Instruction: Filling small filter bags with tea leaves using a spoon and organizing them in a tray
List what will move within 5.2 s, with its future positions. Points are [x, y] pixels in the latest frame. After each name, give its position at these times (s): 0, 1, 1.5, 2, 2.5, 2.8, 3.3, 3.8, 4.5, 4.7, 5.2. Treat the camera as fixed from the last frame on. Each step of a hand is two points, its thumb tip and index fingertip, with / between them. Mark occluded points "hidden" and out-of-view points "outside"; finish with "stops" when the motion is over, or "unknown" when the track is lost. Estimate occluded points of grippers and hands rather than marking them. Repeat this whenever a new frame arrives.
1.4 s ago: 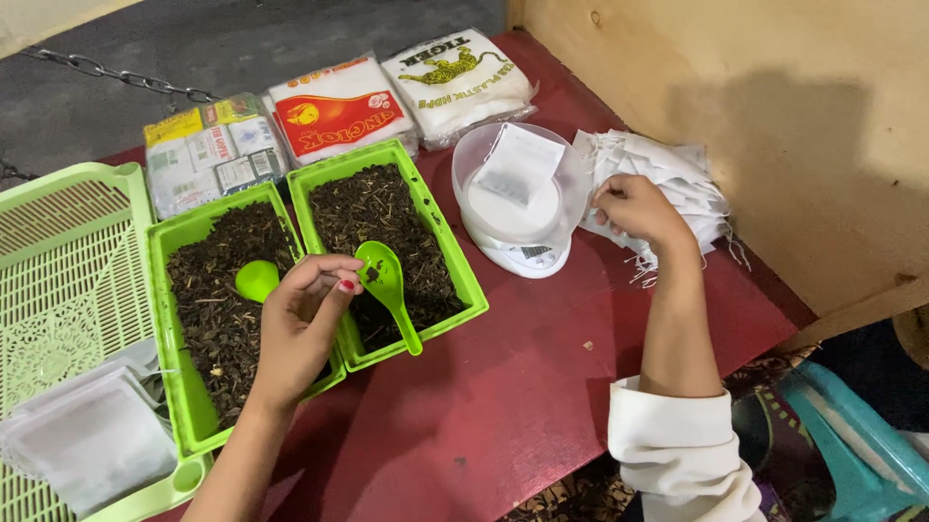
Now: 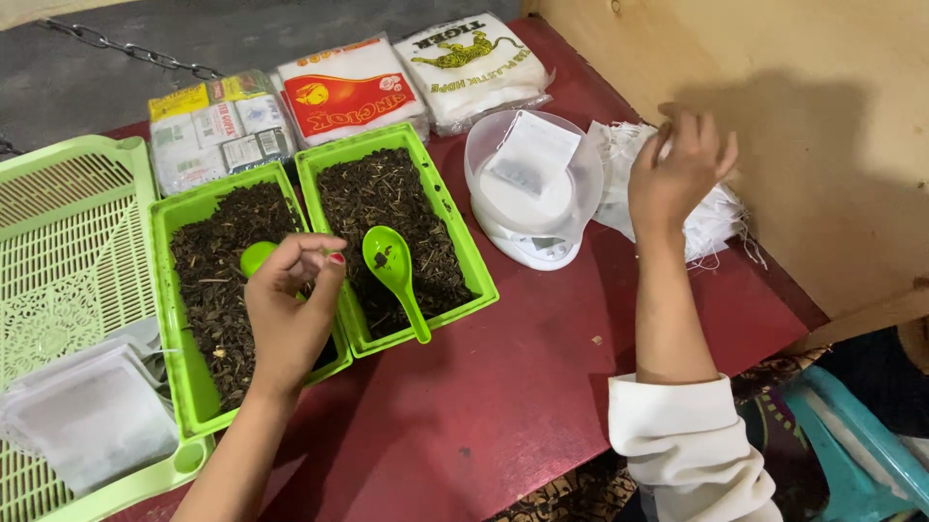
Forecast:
white filter bag with tea leaves: [531, 154] [531, 154] [523, 157] [522, 177] [529, 179] [529, 179] [529, 179] [529, 179] [501, 138] [406, 188] [293, 196]
left hand: [337, 257]/[342, 242] [314, 259]/[308, 212] [322, 263]/[329, 227] [323, 262]/[335, 231] [325, 266]/[339, 236] [326, 267]/[341, 239] [323, 266]/[342, 237] [326, 262]/[345, 237] [339, 254]/[317, 214] [375, 272]/[305, 202] [305, 233]/[315, 224]
right hand: [664, 133]/[660, 113] [611, 135]/[570, 137] [561, 147]/[522, 166] [542, 151]/[538, 153] [664, 110]/[616, 120] [670, 107]/[621, 119] [575, 169]/[571, 157] [561, 166]/[567, 147] [525, 116]/[523, 114] [426, 158]/[426, 152] [403, 217]/[377, 206]

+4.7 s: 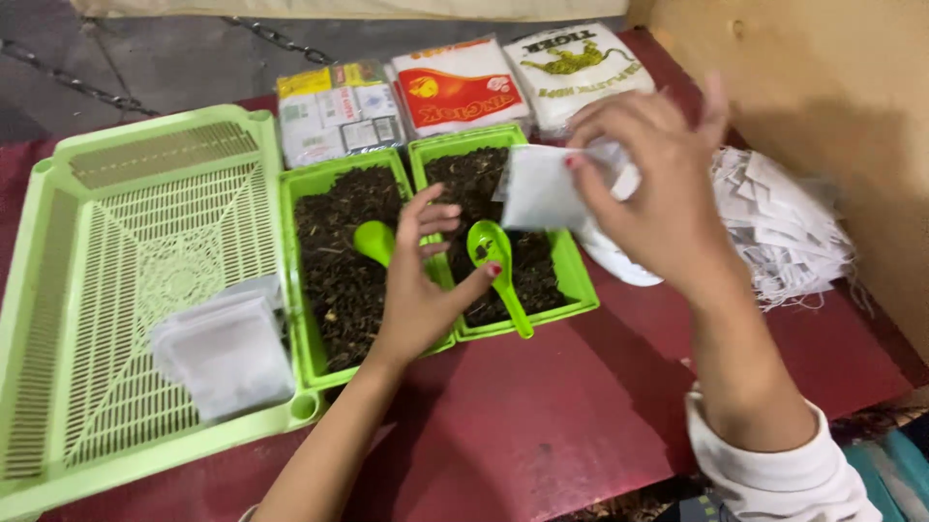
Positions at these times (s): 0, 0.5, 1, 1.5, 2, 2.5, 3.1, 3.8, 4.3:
white filter bag with tea leaves: [544, 188] [417, 182] [416, 182] [402, 183] [400, 180] [408, 180] [446, 228] [484, 256] [478, 243]
green plastic spoon: [499, 273] [499, 273] [499, 273] [512, 218] [515, 220] [525, 221] [569, 190] [583, 202] [585, 205]
left hand: [495, 263]/[440, 190] [429, 218]/[432, 210] [406, 214]/[419, 206] [396, 211]/[413, 205] [395, 213]/[406, 200] [399, 216]/[404, 198] [423, 238]/[427, 209] [474, 239]/[464, 272] [480, 249]/[473, 244]
right hand: [571, 162]/[573, 157] [528, 215]/[508, 202] [536, 305]/[493, 304] [525, 236]/[516, 229] [522, 221]/[517, 214] [542, 201]/[542, 213] [619, 171]/[600, 184] [647, 178]/[628, 194] [644, 177]/[627, 198]

